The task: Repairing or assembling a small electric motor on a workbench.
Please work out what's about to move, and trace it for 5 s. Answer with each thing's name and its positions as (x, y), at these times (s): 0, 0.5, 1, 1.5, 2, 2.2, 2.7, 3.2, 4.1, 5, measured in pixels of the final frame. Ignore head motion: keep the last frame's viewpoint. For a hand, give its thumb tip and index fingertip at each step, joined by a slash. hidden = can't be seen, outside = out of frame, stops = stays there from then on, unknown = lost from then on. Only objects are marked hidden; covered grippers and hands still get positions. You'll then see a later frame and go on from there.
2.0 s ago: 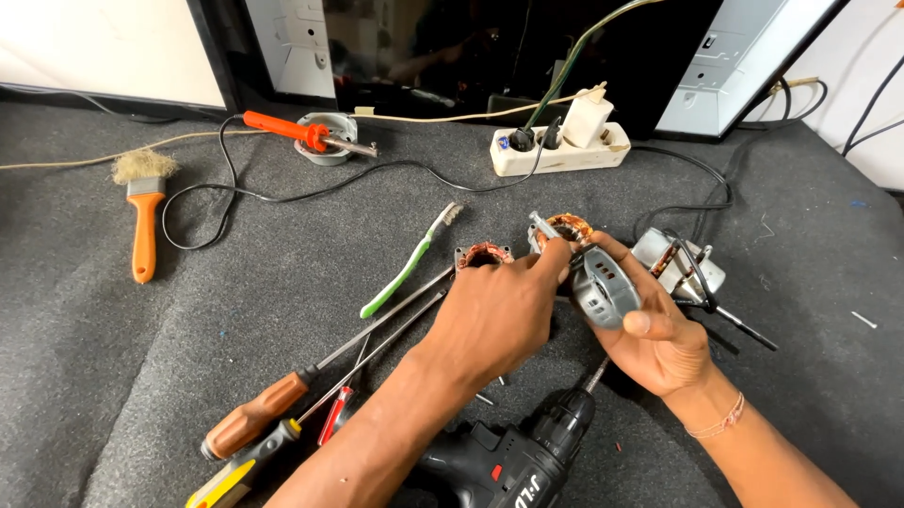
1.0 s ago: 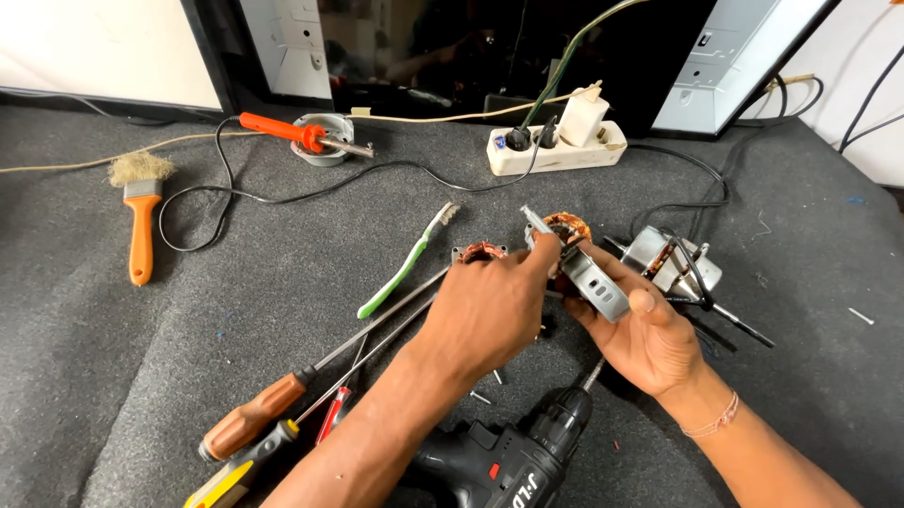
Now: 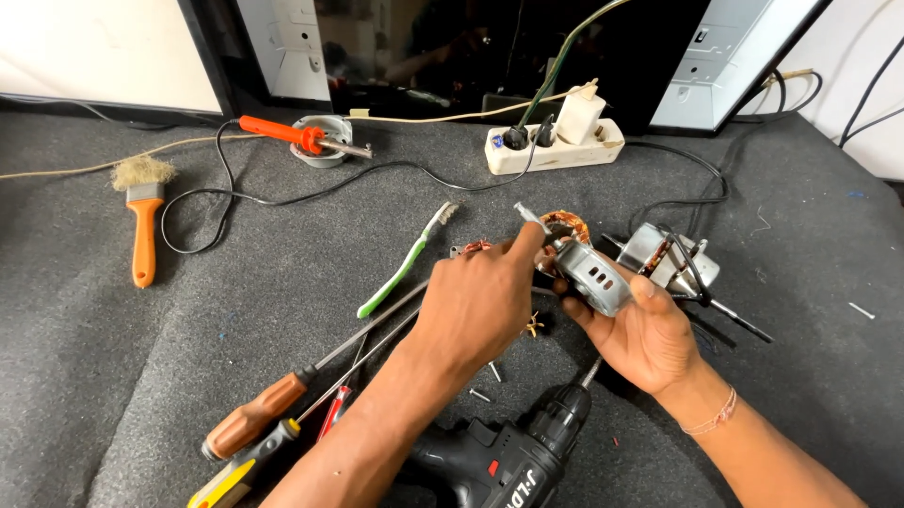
thin dark scraper blade: (552, 233) (561, 240) (541, 225) (562, 243) (534, 221) (546, 228) (553, 234) (559, 243) (550, 239) (531, 228)
left hand: (516, 267)/(528, 248) (522, 269)/(537, 254) (514, 256)/(514, 240) (529, 268)/(536, 254) (518, 247)/(516, 242) (523, 251)/(529, 245) (531, 268)/(527, 255) (543, 277)/(536, 264) (528, 263)/(530, 256) (517, 257)/(510, 247)
right hand: (642, 282)/(575, 248) (649, 277)/(588, 252) (645, 274)/(585, 256) (647, 273)/(587, 254) (652, 267)/(590, 249) (654, 262)/(582, 250) (653, 263)/(592, 251) stops

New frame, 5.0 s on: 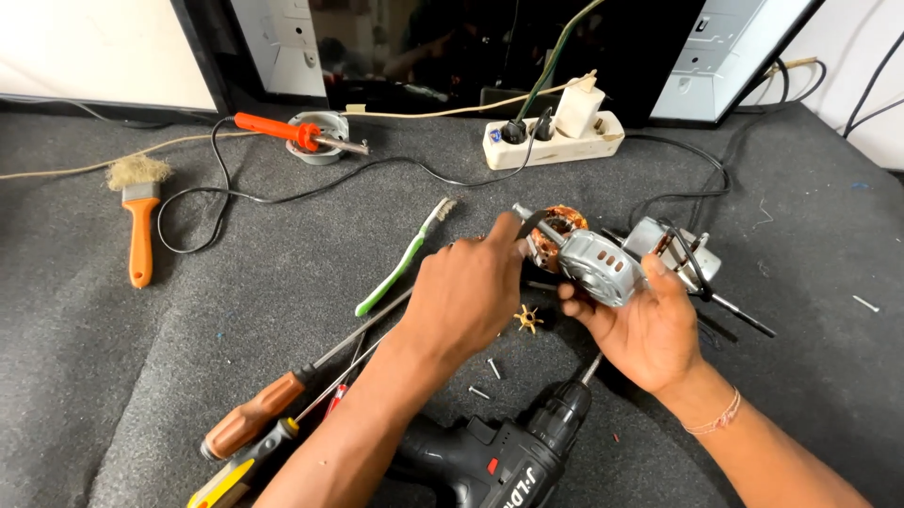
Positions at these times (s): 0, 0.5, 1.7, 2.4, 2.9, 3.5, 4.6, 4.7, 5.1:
thin dark scraper blade: (531, 223) (557, 241) (528, 222) (549, 230) (540, 225) (560, 243) (552, 237) (533, 227) (553, 240)
left hand: (517, 252)/(510, 242) (542, 269)/(544, 259) (517, 251)/(505, 246) (535, 261)/(529, 256) (530, 254)/(517, 254) (545, 276)/(540, 271) (539, 264)/(531, 265) (522, 258)/(509, 255) (531, 266)/(536, 274)
right hand: (657, 255)/(593, 250) (658, 253)/(595, 247) (663, 242)/(583, 248) (686, 228)/(581, 244) (686, 235)/(580, 252) (668, 251)/(591, 251) (658, 251)/(593, 250) stops

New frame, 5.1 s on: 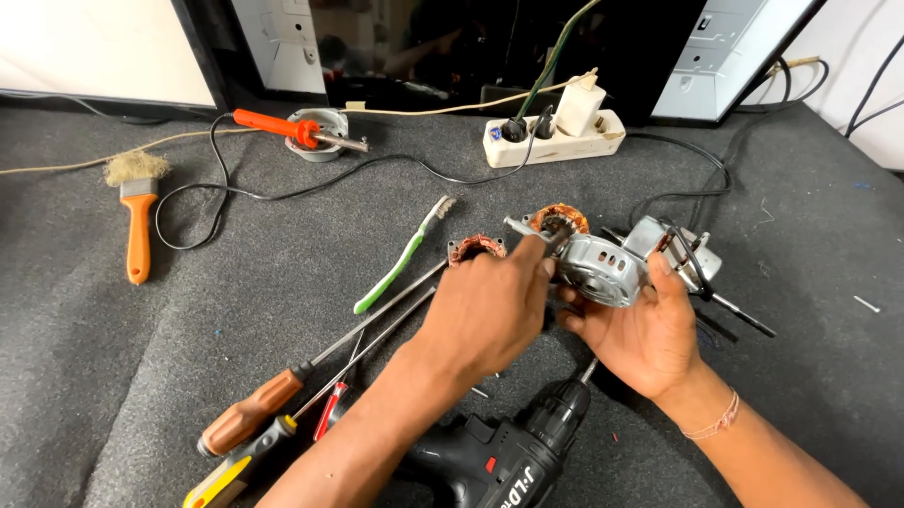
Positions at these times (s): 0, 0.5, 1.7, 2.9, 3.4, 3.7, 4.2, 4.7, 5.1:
thin dark scraper blade: (555, 241) (539, 233) (534, 223) (549, 243) (561, 249) (558, 245) (536, 231) (513, 225) (510, 226)
left hand: (532, 268)/(537, 275) (528, 264)/(516, 262) (524, 251)/(521, 256) (534, 272)/(536, 273) (540, 274)/(539, 277) (543, 281)/(533, 284) (521, 261)/(509, 261) (505, 252)/(494, 259) (504, 252)/(491, 261)
right hand: (664, 253)/(596, 251) (658, 251)/(591, 250) (675, 236)/(580, 252) (677, 242)/(583, 260) (678, 246)/(588, 254) (676, 250)/(588, 256) (661, 249)/(580, 257) stops

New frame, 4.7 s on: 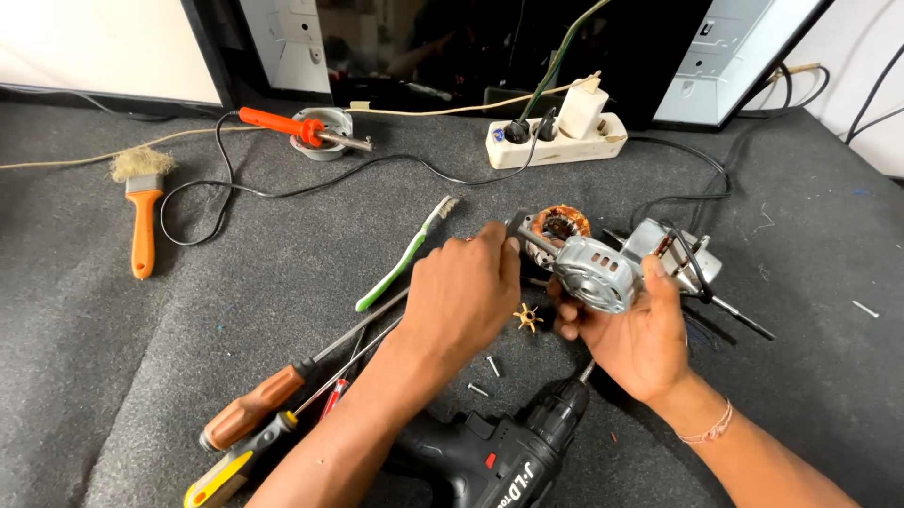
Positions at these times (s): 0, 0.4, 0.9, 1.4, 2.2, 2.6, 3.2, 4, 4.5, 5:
thin dark scraper blade: (516, 224) (512, 226) (526, 219) (558, 245) (558, 244) (566, 249) (554, 233) (554, 232) (538, 220) (570, 247)
left hand: (508, 251)/(496, 259) (507, 251)/(493, 260) (516, 250)/(501, 263) (538, 274)/(538, 289) (539, 272)/(534, 288) (546, 276)/(543, 290) (549, 264)/(525, 270) (535, 263)/(524, 271) (524, 251)/(512, 262) (551, 276)/(547, 290)
right hand: (659, 256)/(580, 262) (660, 256)/(582, 263) (673, 246)/(567, 270) (670, 245)/(566, 269) (673, 256)/(573, 267) (676, 254)/(575, 268) (676, 244)/(572, 265) (681, 245)/(576, 265) (679, 253)/(578, 273) (690, 256)/(583, 276)

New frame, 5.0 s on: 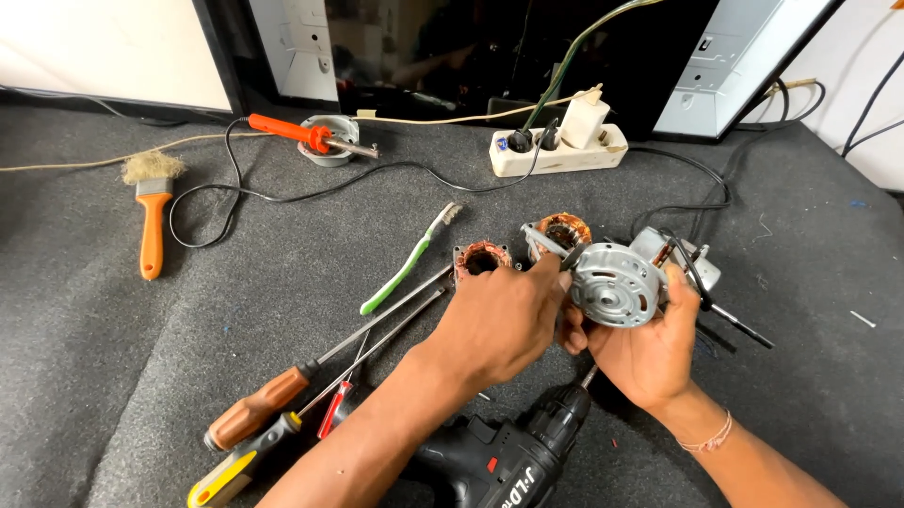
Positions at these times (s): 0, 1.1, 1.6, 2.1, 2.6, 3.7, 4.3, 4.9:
thin dark scraper blade: (572, 255) (568, 252) (554, 240) (573, 258) (567, 256) (567, 256) (552, 246) (565, 257)
left hand: (554, 283)/(549, 298) (545, 280)/(539, 287) (534, 267)/(527, 277) (554, 283)/(549, 298) (543, 282)/(537, 285) (551, 281)/(542, 292) (535, 271)/(520, 288) (554, 281)/(540, 300)

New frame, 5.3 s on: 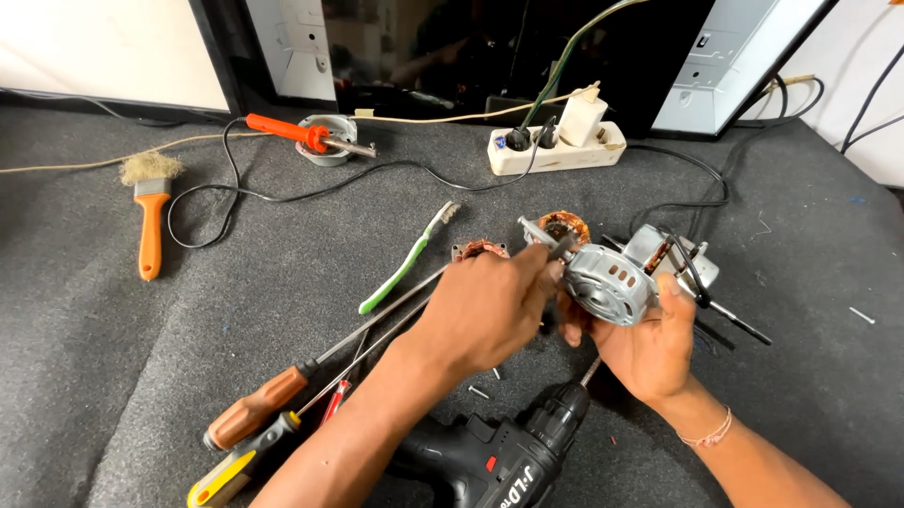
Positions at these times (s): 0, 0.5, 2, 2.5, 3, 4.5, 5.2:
right hand: (681, 268)/(580, 265) (681, 249)/(578, 262) (676, 250)/(570, 280) (674, 246)/(569, 277) (674, 251)/(570, 275) stops

